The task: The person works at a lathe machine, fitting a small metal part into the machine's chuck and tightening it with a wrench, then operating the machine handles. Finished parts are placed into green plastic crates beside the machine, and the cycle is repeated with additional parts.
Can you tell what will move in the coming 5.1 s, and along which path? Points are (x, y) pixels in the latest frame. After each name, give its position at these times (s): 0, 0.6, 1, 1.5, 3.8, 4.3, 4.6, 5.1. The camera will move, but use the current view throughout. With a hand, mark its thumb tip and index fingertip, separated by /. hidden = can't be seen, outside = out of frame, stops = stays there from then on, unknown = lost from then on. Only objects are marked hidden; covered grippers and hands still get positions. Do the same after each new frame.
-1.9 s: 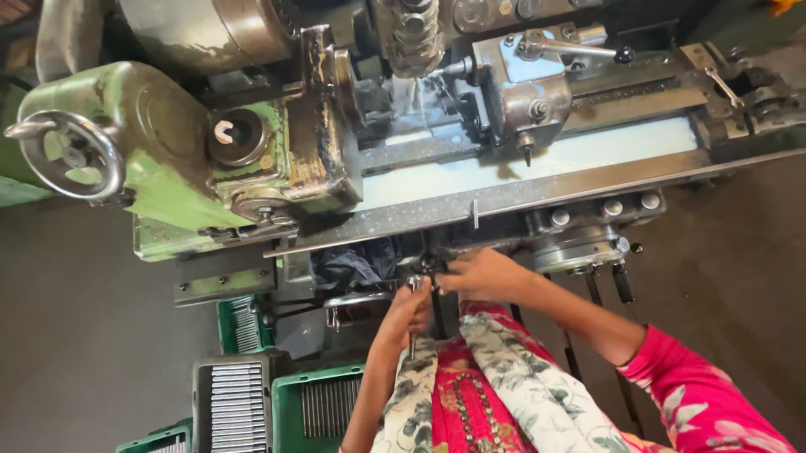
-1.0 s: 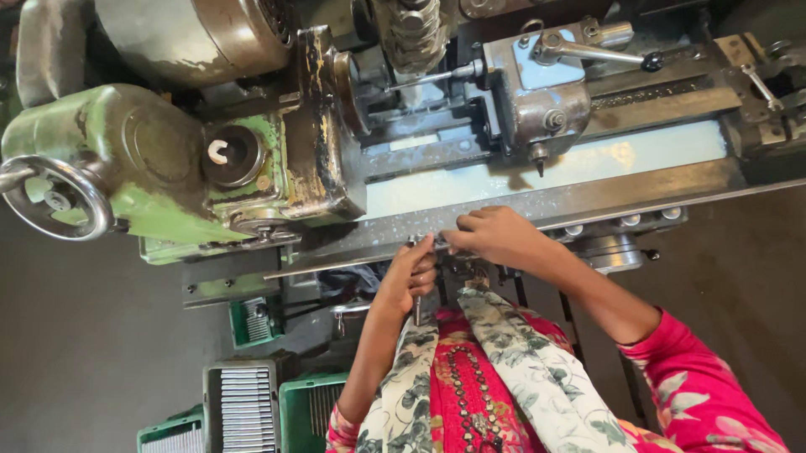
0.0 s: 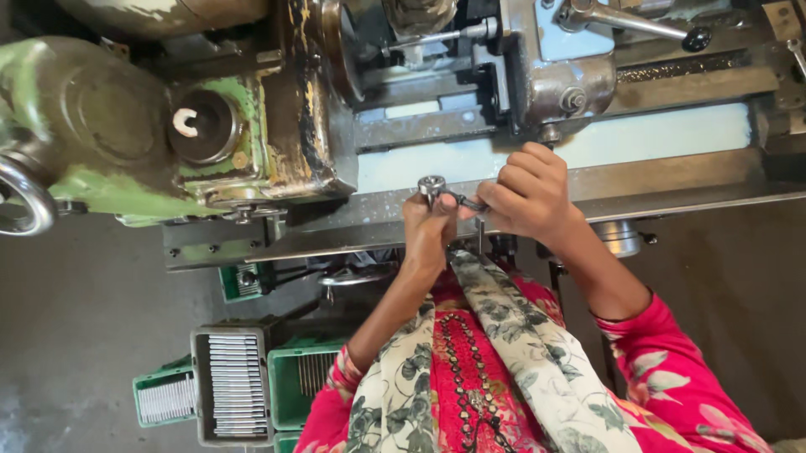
steel shaft: (432, 204) (437, 104) (438, 62) (431, 60) (419, 56) hidden hidden hidden
steel shaft: (424, 40) (424, 40) (424, 40) (435, 37) hidden hidden hidden (288, 163)
metal drive dog clamp: (432, 186) (413, 67) hidden hidden hidden hidden hidden hidden
metal drive dog clamp: (375, 52) hidden hidden hidden hidden hidden hidden (274, 160)
tailstock lever with black knob: (640, 24) (660, 27) (645, 33) (630, 38) (639, 52) hidden hidden hidden
left hand: (449, 194)/(445, 216) (425, 61)/(431, 70) (405, 19)/(412, 25) (392, 14)/(407, 20) (405, 27)/(407, 30) unknown
right hand: (464, 207)/(486, 190) (662, 46)/(673, 60) unknown

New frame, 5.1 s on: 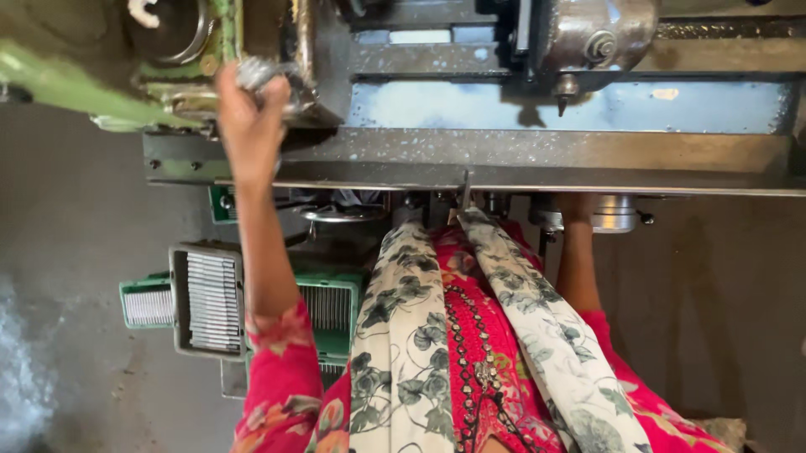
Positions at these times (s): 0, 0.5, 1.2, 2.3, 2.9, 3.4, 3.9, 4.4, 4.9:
steel shaft: (262, 76) (293, 251) (361, 234) (381, 259) hidden hidden hidden hidden hidden
steel shaft: hidden hidden hidden hidden hidden hidden hidden (312, 368) (361, 246)
metal drive dog clamp: (254, 72) (292, 247) (361, 234) (375, 241) (516, 252) (495, 245) (495, 237) (441, 239) (355, 232)
small socket wrench: hidden hidden (394, 220) (382, 236) (538, 255) (517, 246) (513, 231) (458, 234) (371, 236)
left hand: (275, 83)/(260, 74) (308, 233)/(307, 239) (378, 218)/(360, 234) (368, 244)/(380, 247) unknown
right hand: (557, 166)/(558, 159) (450, 196)/(456, 188) (397, 209)/(394, 221) (378, 235)/(383, 229) (529, 256)/(533, 252) (513, 252)/(515, 247) (507, 235)/(510, 232) (451, 236)/(455, 231) (370, 238)/(374, 235)

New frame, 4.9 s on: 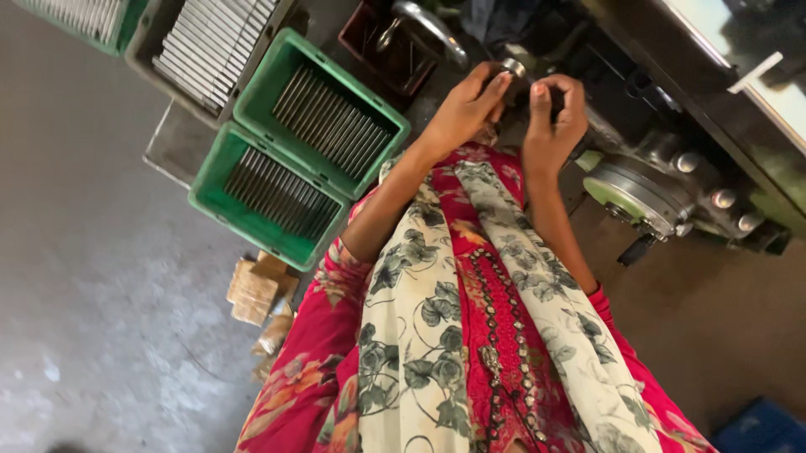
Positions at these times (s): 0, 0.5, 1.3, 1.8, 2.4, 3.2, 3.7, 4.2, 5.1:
steel shaft: (494, 91) (505, 107) (456, 141) (439, 147) (452, 129) outside (647, 15) outside outside
metal drive dog clamp: (513, 68) (509, 98) (486, 190) (454, 95) (479, 83) outside outside outside hidden
small socket wrench: (539, 83) (533, 124) (495, 200) (487, 111) (509, 100) outside hidden hidden hidden
left hand: (504, 79)/(508, 80) (499, 93)/(519, 94) (493, 206)/(503, 180) (467, 92)/(463, 105) (495, 91)/(486, 97) outside/(646, 3) outside outside outside
right hand: (539, 83)/(542, 84) (531, 122)/(540, 120) (490, 181)/(475, 203) (485, 114)/(491, 101) (504, 108)/(513, 103) outside/(742, 3) outside outside unknown

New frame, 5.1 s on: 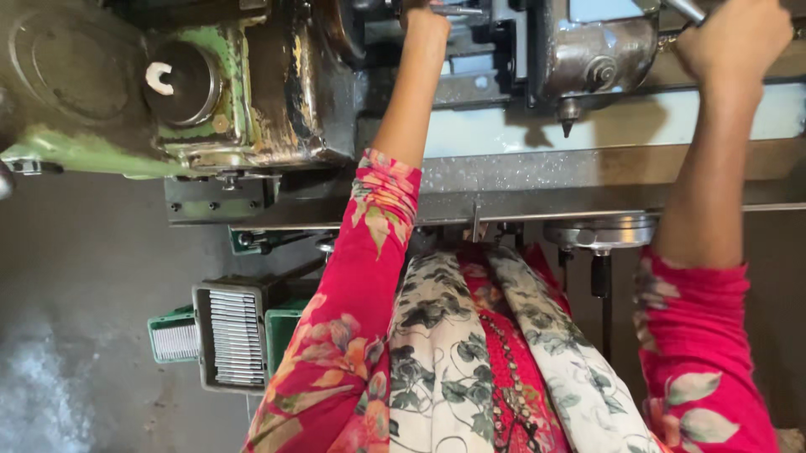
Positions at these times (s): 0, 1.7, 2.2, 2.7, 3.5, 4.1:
steel shaft: hidden (441, 6) (436, 23) (398, 52) (329, 264) (348, 287)
steel shaft: (451, 10) outside hidden hidden hidden hidden
metal drive dog clamp: hidden hidden hidden (354, 38) (333, 252) (362, 268)
tailstock lever with black knob: hidden (672, 7) (695, 1) outside hidden hidden
left hand: outside outside outside (385, 7)/(390, 14) (350, 231)/(355, 237) (381, 239)/(372, 259)

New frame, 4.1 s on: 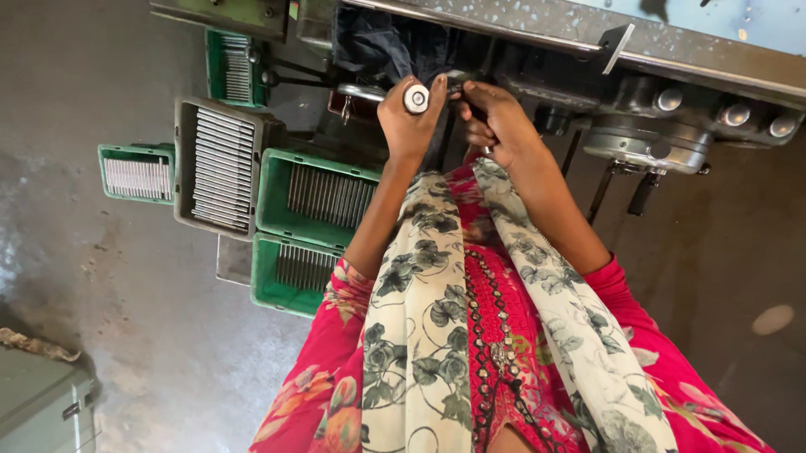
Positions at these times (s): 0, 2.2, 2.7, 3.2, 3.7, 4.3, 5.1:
steel shaft: hidden hidden hidden (313, 249) (433, 96) (427, 163) (435, 158)
metal drive dog clamp: (417, 98) (596, 166) (561, 138) (509, 154) (444, 73) (430, 120) (457, 157)
small socket wrench: (455, 89) (614, 153) (587, 130) (527, 150) (473, 90) (457, 123) (474, 162)
left hand: (441, 75)/(422, 99) (324, 237)/(311, 239) (359, 256)/(357, 239) (307, 240)/(315, 238) (444, 97)/(444, 73) (427, 120)/(434, 111) (458, 156)/(453, 148)
right hand: (472, 83)/(459, 99) (603, 153)/(606, 149) (582, 136)/(581, 132) (524, 148)/(527, 143) (465, 90)/(470, 88) (454, 127)/(461, 119) (467, 143)/(463, 159)

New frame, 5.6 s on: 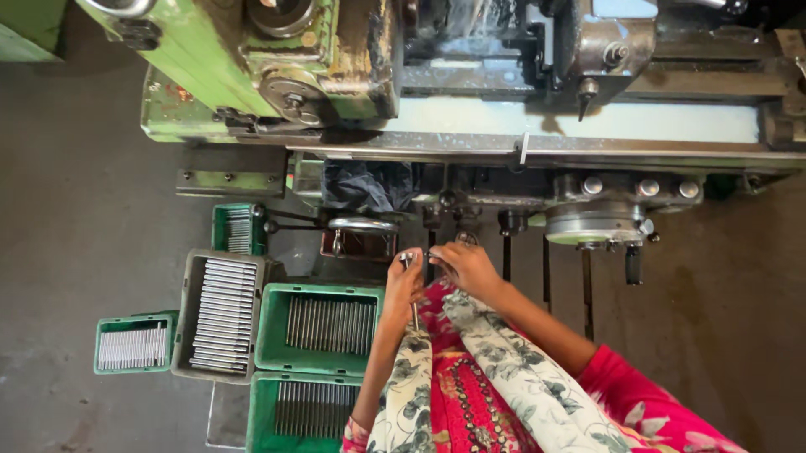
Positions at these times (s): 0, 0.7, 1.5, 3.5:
steel shaft: (413, 297) (427, 247) (445, 134) hidden
metal drive dog clamp: (408, 259) (428, 235) (443, 118) hidden
small socket wrench: (435, 257) (453, 237) (491, 113) hidden
tailstock lever with black knob: (705, 3) (705, 3) (705, 3) (672, 57)
left hand: (417, 255)/(419, 257) (446, 236)/(443, 236) (458, 121)/(458, 144) unknown
right hand: (432, 261)/(434, 251) (456, 251)/(467, 239) (491, 113)/(519, 116) (697, 62)/(695, 57)

